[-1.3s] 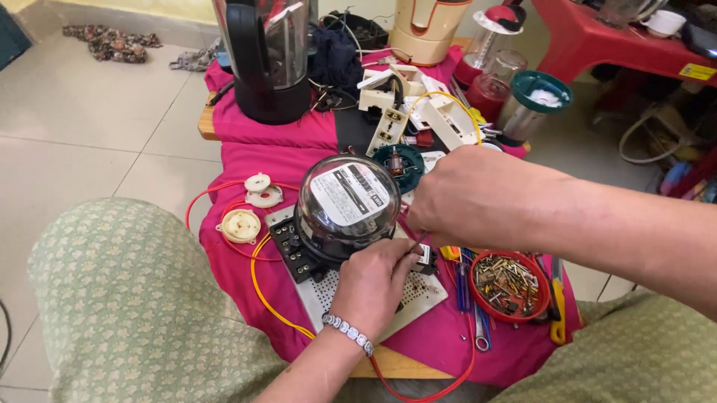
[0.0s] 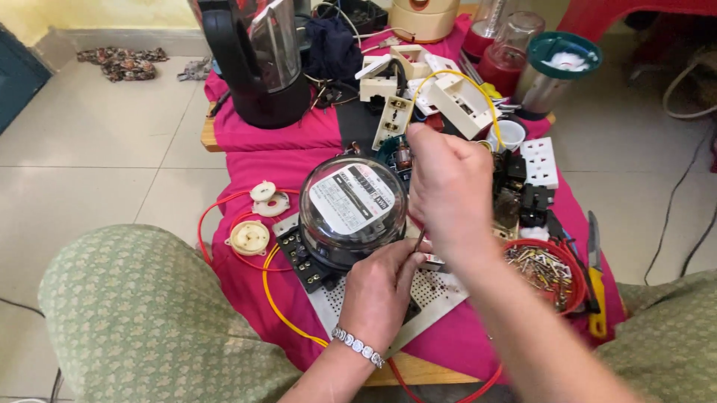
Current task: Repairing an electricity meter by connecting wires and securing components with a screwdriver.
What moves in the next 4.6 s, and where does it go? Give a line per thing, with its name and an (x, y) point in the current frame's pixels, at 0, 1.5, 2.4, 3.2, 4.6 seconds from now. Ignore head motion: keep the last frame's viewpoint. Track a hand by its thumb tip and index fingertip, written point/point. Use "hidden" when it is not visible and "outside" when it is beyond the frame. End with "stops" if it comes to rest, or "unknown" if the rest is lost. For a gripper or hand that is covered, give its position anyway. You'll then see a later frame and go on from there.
red-handled screwdriver: (431, 213) (409, 215) (421, 225) (423, 227) (411, 212)
left hand: (419, 259)/(422, 247) (402, 273)/(406, 268) (410, 274)/(424, 270) (414, 278)/(426, 273) (408, 268)/(421, 264)
right hand: (422, 131)/(430, 173) (372, 163)/(371, 201) (389, 231)/(373, 223) (382, 210)/(422, 245) (373, 181)/(403, 220)

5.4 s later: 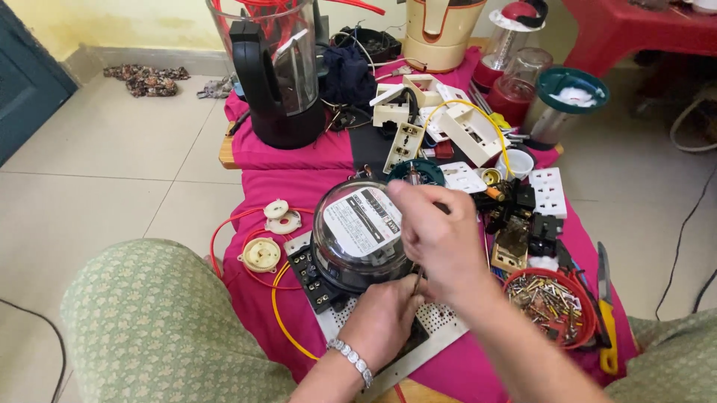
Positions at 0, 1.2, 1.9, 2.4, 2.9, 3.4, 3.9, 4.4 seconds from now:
red-handled screwdriver: (430, 244) (424, 251) (420, 249) (444, 259) (434, 245) (429, 246) (431, 246) (442, 256)
left hand: (416, 303)/(427, 302) (411, 315)/(415, 310) (408, 312)/(409, 309) (415, 312)/(407, 313) (413, 308)/(408, 309) (411, 311)/(410, 310) (407, 312)/(411, 303) (411, 310)/(408, 311)
right hand: (405, 189)/(411, 234) (395, 237)/(377, 204) (390, 231)/(371, 204) (428, 204)/(414, 242) (408, 190)/(413, 237) (401, 215)/(405, 239) (402, 224)/(391, 183) (429, 194)/(414, 245)

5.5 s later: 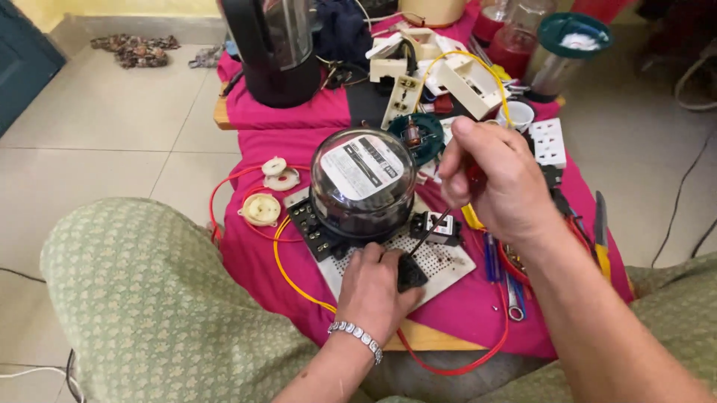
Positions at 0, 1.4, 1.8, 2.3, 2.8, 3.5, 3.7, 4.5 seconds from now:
red-handled screwdriver: (457, 199) (499, 217) (439, 254) (403, 280) (387, 297) (371, 282) (359, 302) (347, 280)
left hand: (416, 292)/(400, 254) (412, 299)/(394, 252) (362, 327)/(349, 282) (362, 327)/(348, 284) (360, 326)/(348, 282) (361, 325)/(346, 281) (361, 325)/(347, 282) (365, 311)/(366, 308)
right hand: (465, 122)/(450, 169) (585, 112)/(556, 167) (494, 140)/(478, 198) (436, 168)/(430, 231) (405, 184)/(406, 253) (369, 165)/(379, 232) (334, 230)/(369, 280) (304, 222)/(293, 212)

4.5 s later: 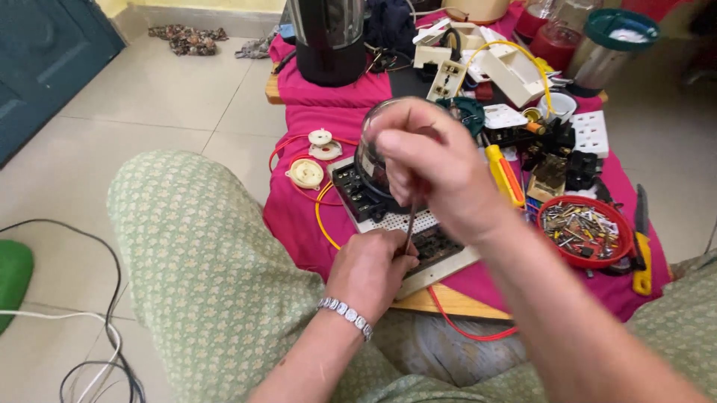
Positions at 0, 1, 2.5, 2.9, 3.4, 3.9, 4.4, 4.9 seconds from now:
red-handled screwdriver: (418, 198) (419, 192) (421, 186) (430, 192) (442, 187) (424, 186) (413, 198) (430, 196)
right hand: (388, 140)/(375, 136) (382, 142)/(399, 188) (396, 118)/(399, 175) (407, 140)/(392, 119) (437, 106)/(418, 142) (399, 116)/(409, 174) (375, 157)/(350, 129) (417, 123)/(405, 172)

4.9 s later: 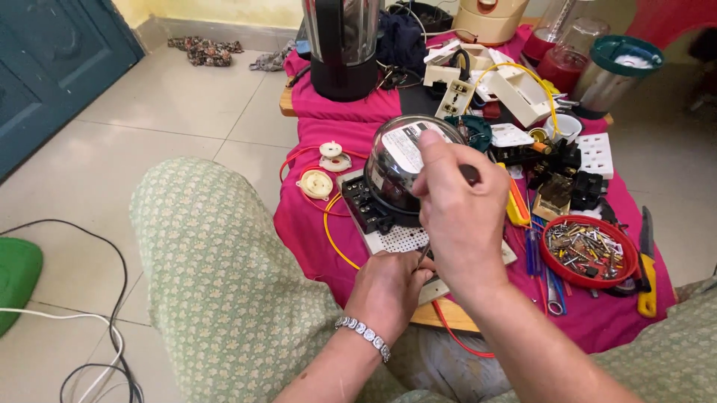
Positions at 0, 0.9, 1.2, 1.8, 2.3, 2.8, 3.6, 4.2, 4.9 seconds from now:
red-handled screwdriver: (447, 213) (439, 207) (430, 207) (433, 211) (432, 210) (425, 206) (458, 217) (450, 211) (442, 207)
left hand: (422, 276)/(427, 273) (418, 277)/(428, 271) (418, 276)/(428, 273) (417, 276)/(429, 271) (416, 273)/(429, 264) (412, 276)/(423, 263) (407, 297)/(397, 286) (411, 289)/(402, 286) (407, 282)/(400, 280)
right hand: (435, 143)/(423, 188) (412, 154)/(395, 139) (401, 152)/(415, 205) (410, 164)/(404, 197) (406, 140)/(397, 184) (398, 141)/(405, 190) (464, 138)/(457, 155) (454, 125)/(456, 162) (431, 131)/(420, 164)

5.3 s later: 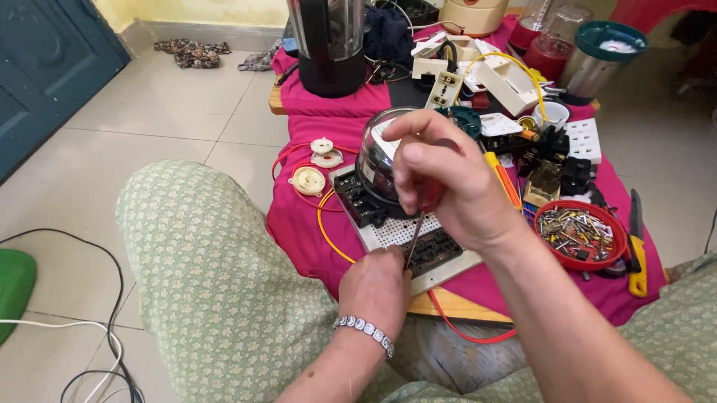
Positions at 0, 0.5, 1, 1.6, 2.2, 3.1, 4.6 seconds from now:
red-handled screwdriver: (427, 201) (429, 203) (413, 202) (420, 203) (421, 199) (438, 187) (429, 198)
left hand: (400, 276)/(396, 271) (413, 266)/(405, 261) (411, 267)/(406, 269) (410, 271)/(412, 268) (409, 268)/(413, 265) (426, 242)/(423, 221) (419, 236)/(420, 228)
right hand: (412, 153)/(389, 135) (413, 129)/(399, 176) (377, 136)/(393, 191) (397, 148)/(413, 186) (396, 140)/(388, 149) (443, 104)/(428, 153) (403, 158)/(419, 201)

